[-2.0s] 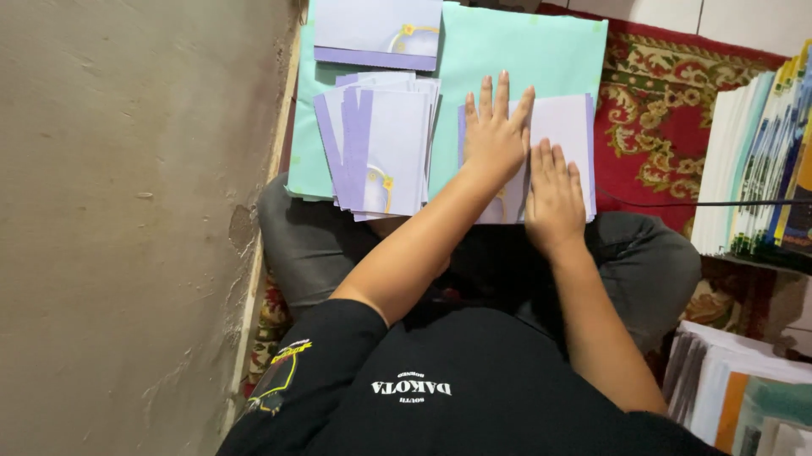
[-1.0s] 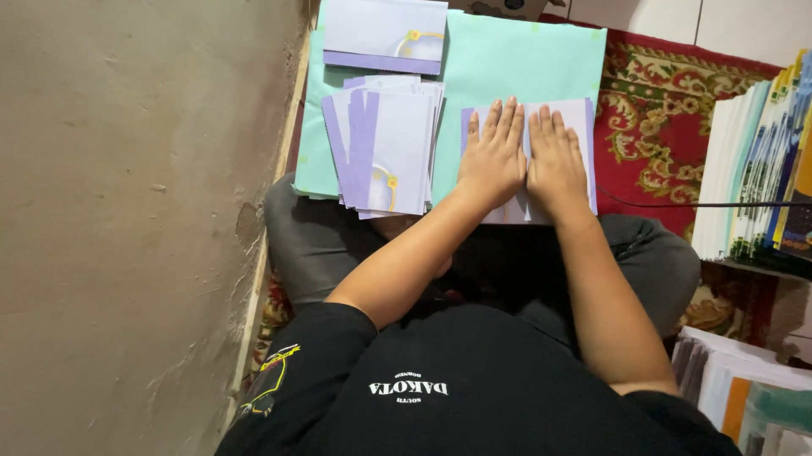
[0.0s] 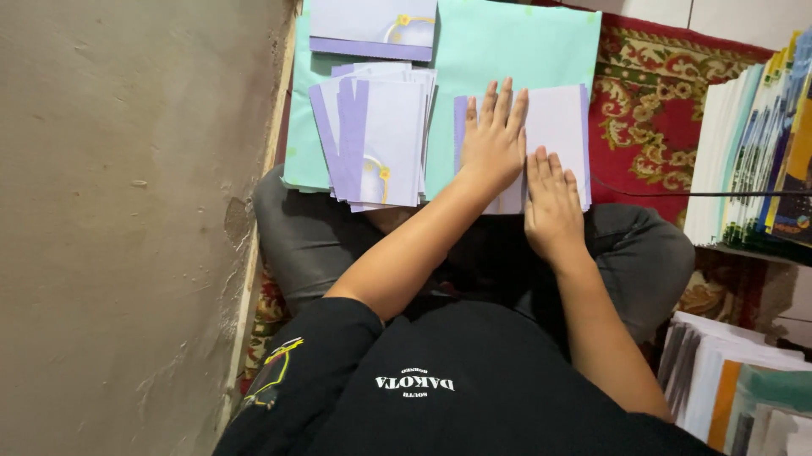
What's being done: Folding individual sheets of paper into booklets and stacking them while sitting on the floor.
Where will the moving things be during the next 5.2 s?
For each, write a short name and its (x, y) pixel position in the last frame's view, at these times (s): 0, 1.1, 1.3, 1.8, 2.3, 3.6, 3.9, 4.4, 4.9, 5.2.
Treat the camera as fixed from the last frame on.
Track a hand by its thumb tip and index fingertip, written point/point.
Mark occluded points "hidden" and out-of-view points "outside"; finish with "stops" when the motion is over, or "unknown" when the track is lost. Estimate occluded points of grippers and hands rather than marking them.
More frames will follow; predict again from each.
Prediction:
left hand: (523, 129)/(524, 90) (517, 142)/(522, 100) (525, 123)/(527, 86) (514, 154)/(516, 110) (517, 153)/(517, 108) (516, 142)/(516, 102) (520, 129)/(517, 86) (517, 141)/(512, 95) (516, 141)/(512, 96) (518, 163)/(531, 127)
right hand: (533, 203)/(532, 155) (527, 150)/(528, 105) (533, 200)/(533, 153) (529, 181)/(528, 140) (528, 143)/(525, 101) (524, 147)/(524, 106) (532, 210)/(530, 161) (530, 195)/(525, 151) (522, 147)/(525, 108) (533, 206)/(537, 169)

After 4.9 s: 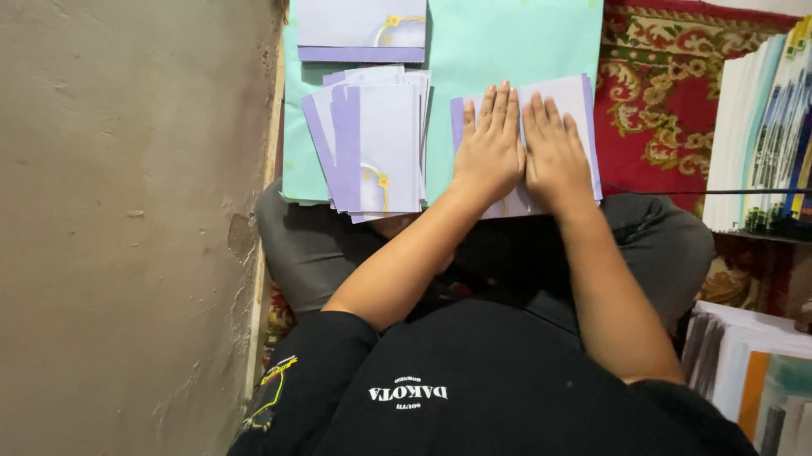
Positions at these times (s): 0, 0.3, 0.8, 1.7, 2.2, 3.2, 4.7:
lavender paper sheet with purple border: (490, 155) (491, 155) (470, 174) (379, 144) stops
lavender paper sheet with purple border: hidden hidden (535, 146) (532, 149) (530, 147) (498, 153) (494, 149)
left hand: (520, 139)/(513, 93) (524, 162)/(534, 125) (485, 226)/(515, 202) (533, 187)/(540, 144) (527, 194)/(544, 152) (522, 146)/(534, 104) (525, 149)/(520, 107)
right hand: (526, 146)/(527, 105) (540, 206)/(543, 168) (543, 200)/(546, 168) (539, 199)/(557, 167) (562, 197)/(610, 159) (534, 212)/(529, 172) (535, 143)/(535, 93)

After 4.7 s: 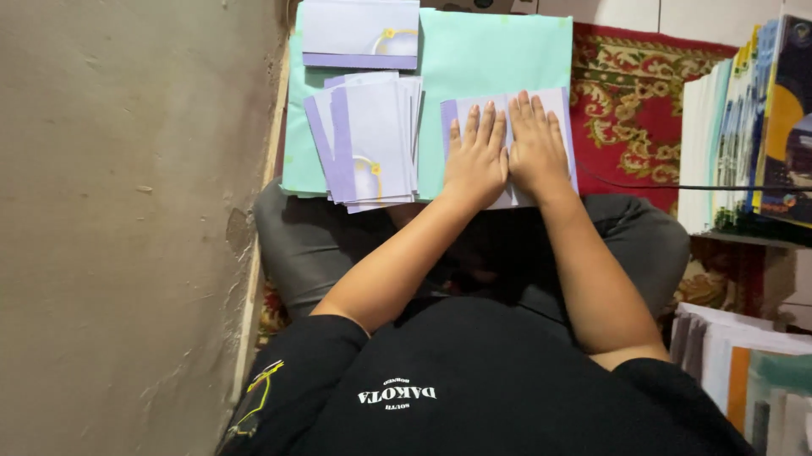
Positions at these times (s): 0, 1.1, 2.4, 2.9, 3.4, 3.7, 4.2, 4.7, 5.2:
lavender paper sheet with purple border: (478, 153) (478, 155) (482, 161) (374, 141) stops
left hand: (506, 150)/(501, 112) (506, 157)/(501, 118) (500, 237)/(520, 188) (393, 193)/(420, 166) (478, 260)/(483, 251) (478, 224)/(460, 211) (524, 213)/(497, 195) (527, 233)/(496, 217) (474, 224)/(458, 225)
right hand: (516, 145)/(513, 100) (517, 146)/(512, 108) (536, 161)/(554, 133) stops

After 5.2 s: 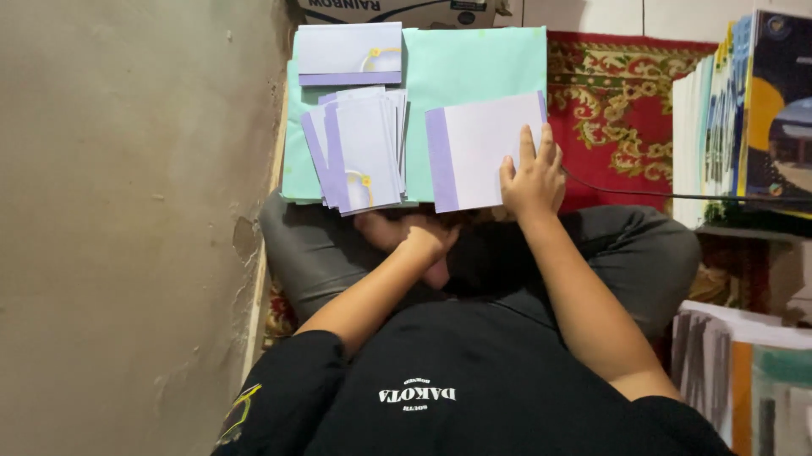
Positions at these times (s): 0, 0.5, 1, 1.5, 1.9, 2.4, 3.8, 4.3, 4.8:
lavender paper sheet with purple border: (490, 152) (490, 152) (490, 152) (482, 148) (485, 147) (464, 142) (458, 157) stops
left hand: (457, 225)/(443, 227) (438, 232)/(421, 248) (434, 241)/(415, 249) (479, 153)/(482, 125) (490, 163)/(490, 126) (445, 138)/(452, 113) (481, 150)/(479, 107) (481, 141)/(481, 101) (481, 135)/(478, 97)
right hand: (506, 163)/(526, 131) (506, 163)/(529, 129) (489, 163)/(518, 131) (492, 163)/(519, 130) (522, 167)/(551, 141) (482, 167)/(481, 146) (490, 132)/(484, 98) (496, 166)/(491, 134) (506, 201)/(498, 157)

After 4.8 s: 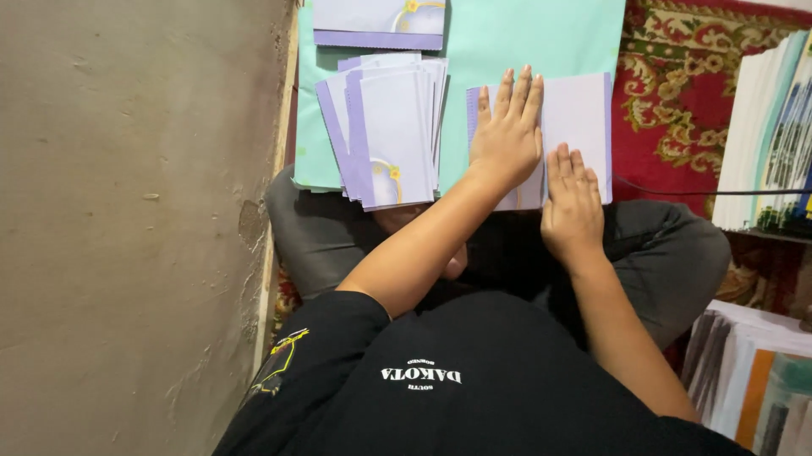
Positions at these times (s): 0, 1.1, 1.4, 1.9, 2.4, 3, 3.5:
lavender paper sheet with purple border: (504, 146) (504, 141) (505, 116) (508, 103) (500, 106) (504, 124) (496, 187)
left hand: (535, 125)/(537, 77) (522, 174)/(544, 155) (525, 151)/(546, 131) (525, 139)/(544, 117) (520, 139)/(540, 119) (523, 157)/(541, 135) (507, 224)/(530, 206)
right hand: (553, 204)/(552, 153) (549, 170)/(543, 138) (553, 145)/(547, 116) (549, 136)/(547, 100) (544, 139)/(541, 103) (556, 166)/(543, 128) (540, 233)/(531, 198)

